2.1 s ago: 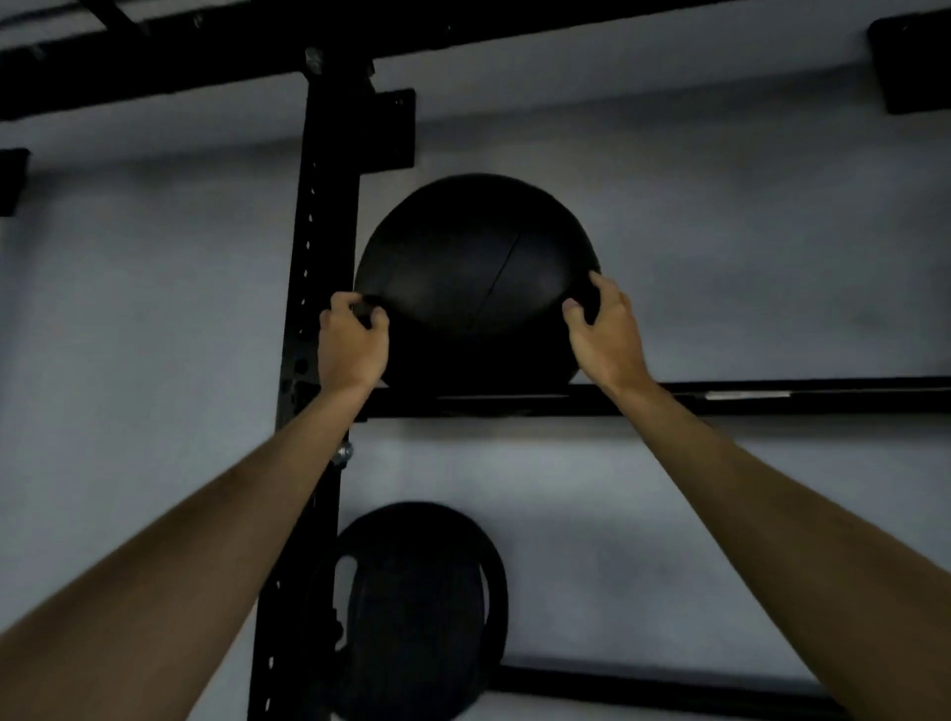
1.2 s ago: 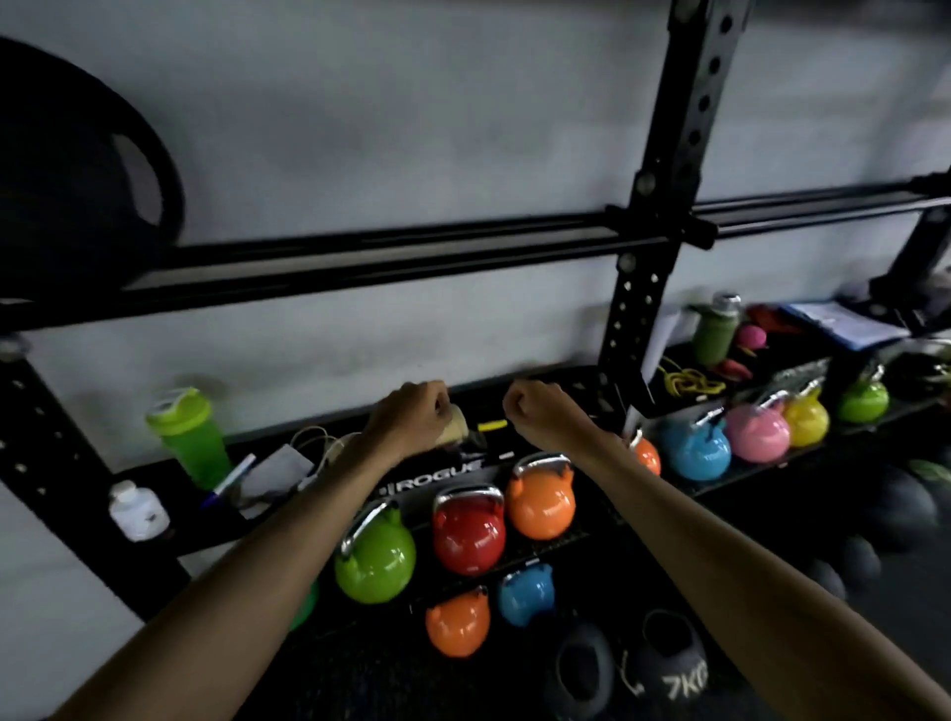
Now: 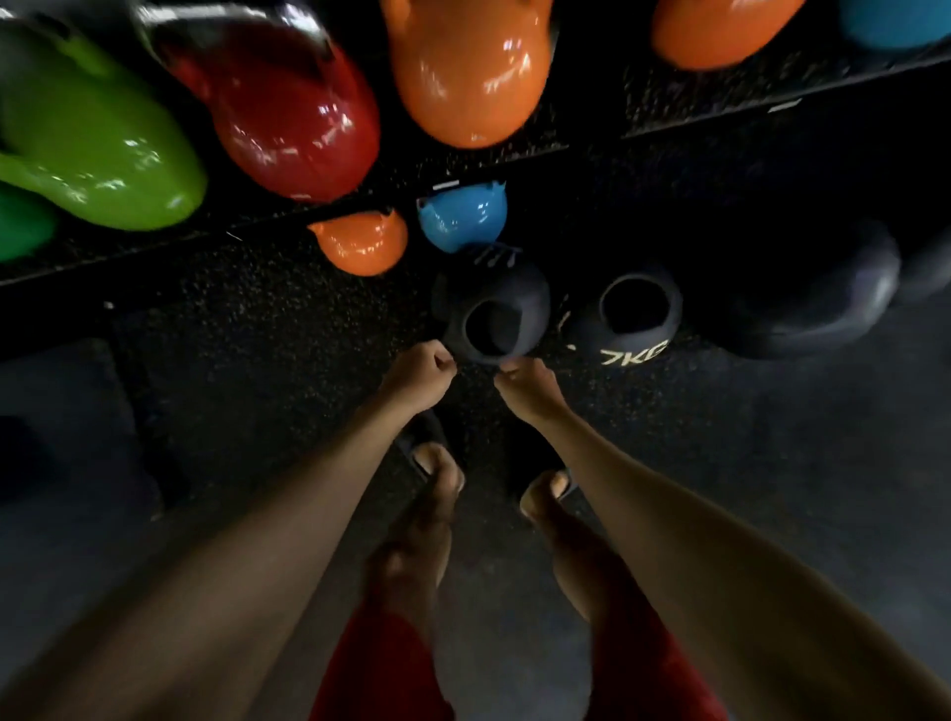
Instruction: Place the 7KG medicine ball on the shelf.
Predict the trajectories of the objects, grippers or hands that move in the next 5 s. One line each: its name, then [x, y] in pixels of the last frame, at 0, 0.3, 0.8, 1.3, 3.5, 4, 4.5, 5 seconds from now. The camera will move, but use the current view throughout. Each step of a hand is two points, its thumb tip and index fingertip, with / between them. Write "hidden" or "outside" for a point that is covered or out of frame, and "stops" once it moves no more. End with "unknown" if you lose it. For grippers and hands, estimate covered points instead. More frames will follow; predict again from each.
black 8KG medicine ball with handles: [492, 305] [492, 300] [501, 304] [458, 408] hidden hidden hidden hidden
left hand: [452, 364]/[451, 371] [419, 344]/[427, 338] [404, 308]/[403, 315] [423, 363]/[414, 371] unknown
right hand: [506, 383]/[506, 394] [451, 328]/[469, 326] [469, 316]/[482, 321] [474, 398]/[476, 401] unknown

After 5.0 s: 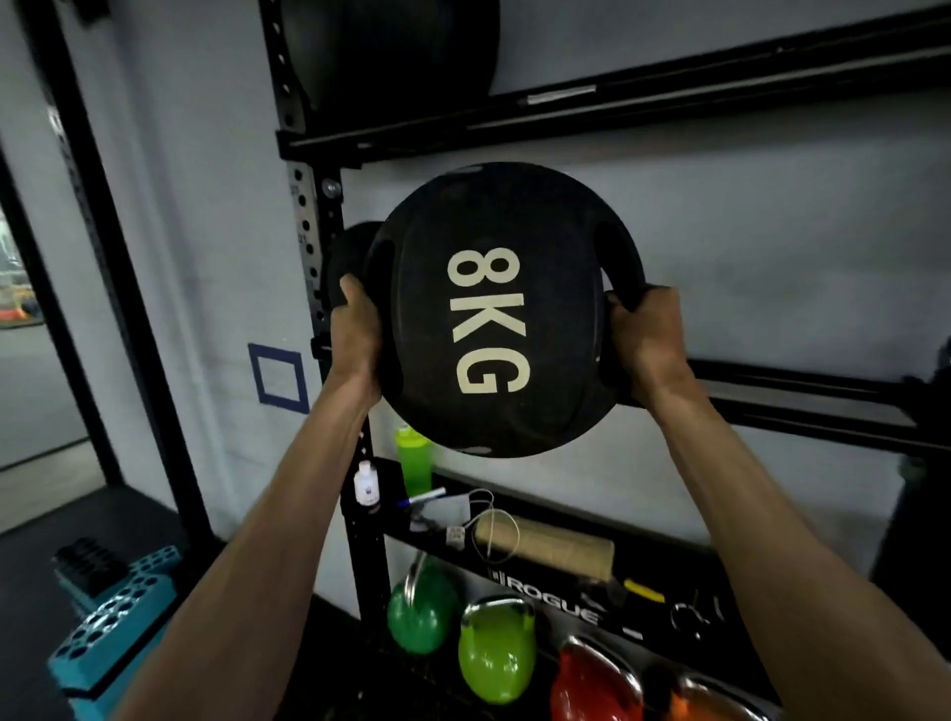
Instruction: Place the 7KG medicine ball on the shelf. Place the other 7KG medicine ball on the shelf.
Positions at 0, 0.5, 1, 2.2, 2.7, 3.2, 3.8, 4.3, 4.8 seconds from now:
black 8KG medicine ball with handles: [502, 309] [448, 265] [464, 269] [478, 285] [471, 282] [483, 293] hidden hidden hidden
left hand: [352, 274]/[393, 293] [360, 246]/[393, 259] [399, 261]/[417, 274] [425, 313]/[429, 302] [423, 326]/[420, 318] [537, 482]/[541, 479] outside outside outside
right hand: [608, 301]/[616, 316] [535, 261]/[532, 270] [532, 268]/[539, 277] [547, 293]/[543, 303] [549, 322]/[560, 313] [627, 496]/[622, 495] outside outside outside

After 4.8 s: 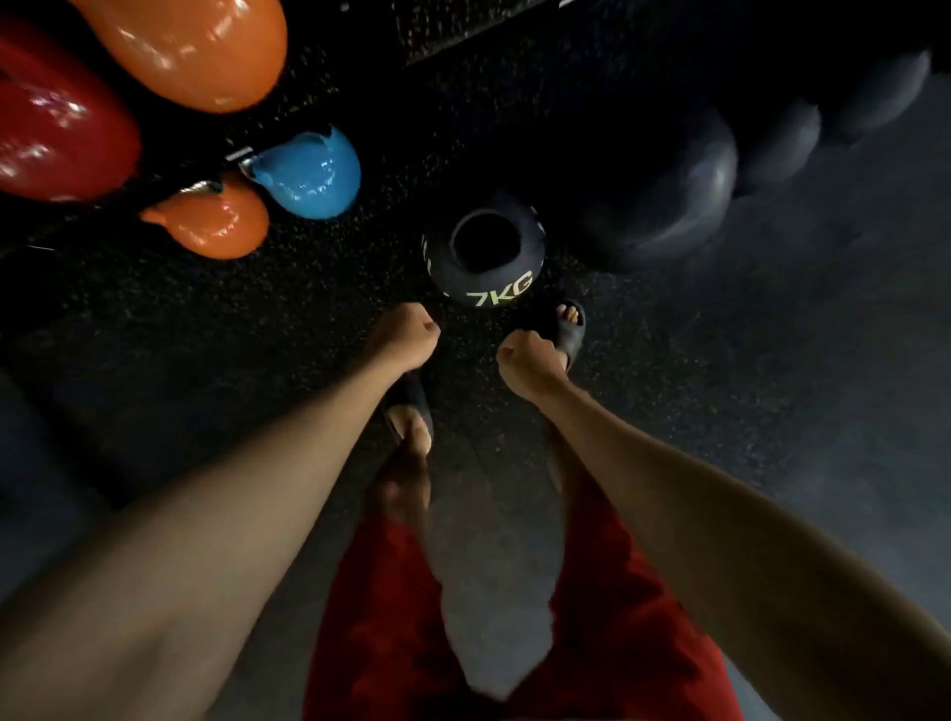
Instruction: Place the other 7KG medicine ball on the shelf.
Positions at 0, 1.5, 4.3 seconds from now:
black 7KG medicine ball with handles: [484, 250] [418, 253] hidden
left hand: [431, 324]/[432, 333] [382, 284]/[361, 258] unknown
right hand: [510, 351]/[503, 368] [477, 251]/[483, 243] unknown

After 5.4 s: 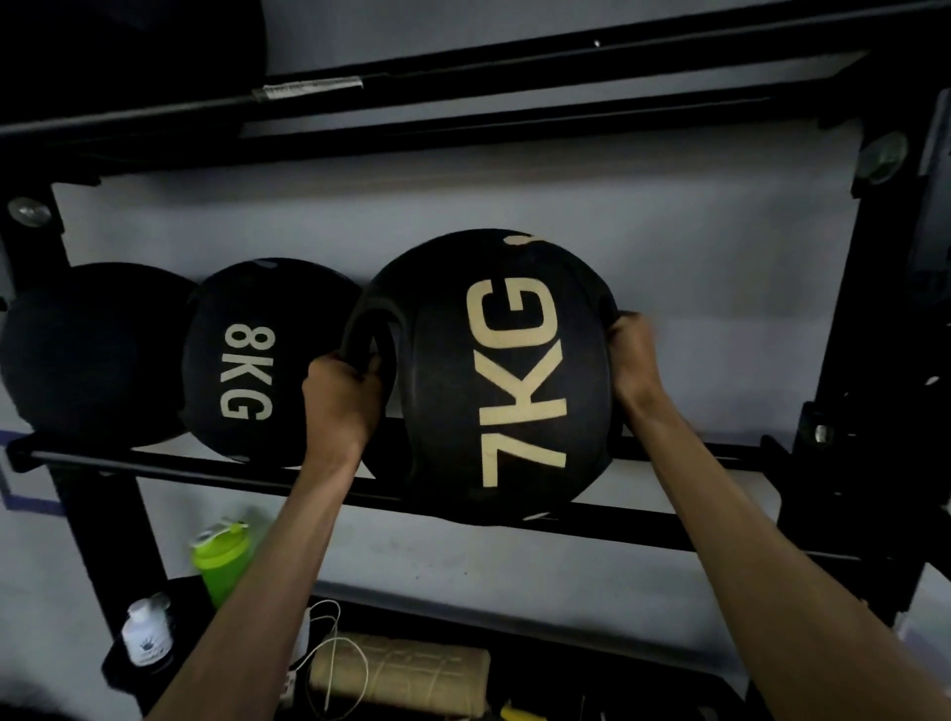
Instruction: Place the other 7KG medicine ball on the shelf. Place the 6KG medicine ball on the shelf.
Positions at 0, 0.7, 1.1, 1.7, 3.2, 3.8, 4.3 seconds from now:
black 7KG medicine ball with handles: [484, 376] [517, 371] [481, 370] [465, 370] hidden hidden hidden
left hand: [372, 362]/[373, 393] [391, 337]/[435, 337] [345, 386]/[376, 408] [389, 493]/[390, 471] unknown
right hand: [589, 336]/[602, 348] [604, 360]/[603, 378] [547, 330]/[564, 336] [543, 418]/[569, 396] unknown

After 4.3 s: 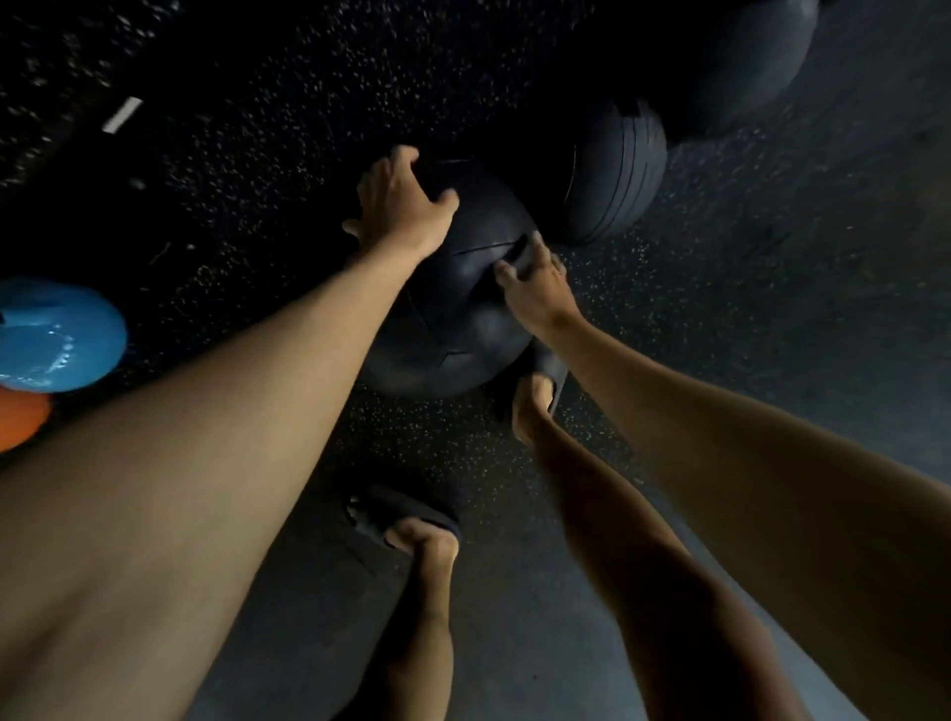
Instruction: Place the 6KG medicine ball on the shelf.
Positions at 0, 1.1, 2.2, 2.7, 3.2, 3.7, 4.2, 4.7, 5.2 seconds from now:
black 6KG wall ball with yellow tabs: [443, 278] [319, 465] hidden outside hidden hidden hidden hidden hidden
left hand: [454, 195]/[417, 155] [194, 539]/[217, 532] unknown
right hand: [499, 264]/[539, 238] [371, 422]/[390, 414] unknown

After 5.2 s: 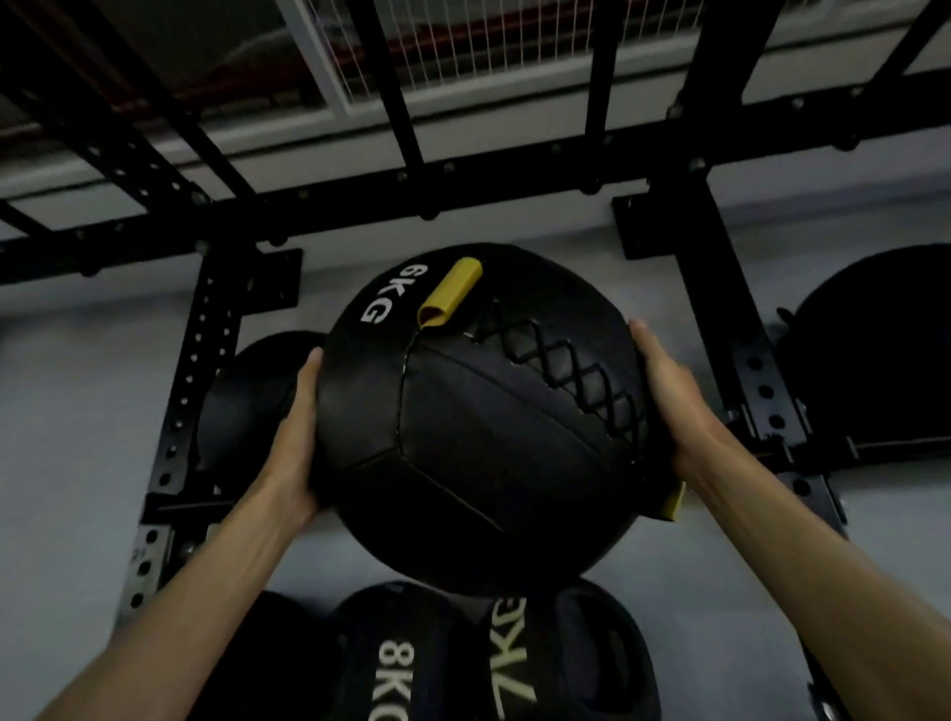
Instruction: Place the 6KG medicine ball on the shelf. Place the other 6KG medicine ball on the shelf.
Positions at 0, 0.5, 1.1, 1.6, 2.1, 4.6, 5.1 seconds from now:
black 6KG wall ball with yellow tabs: [490, 419] [479, 362] [477, 391] [474, 395] [469, 396] hidden hidden
left hand: [333, 348]/[374, 372] [373, 308]/[398, 326] [416, 360]/[409, 342] [422, 379]/[413, 358] [602, 503]/[601, 495] unknown
right hand: [627, 322]/[598, 347] [579, 288]/[562, 309] [574, 344]/[565, 345] [570, 385]/[568, 373] [686, 495]/[684, 499] unknown

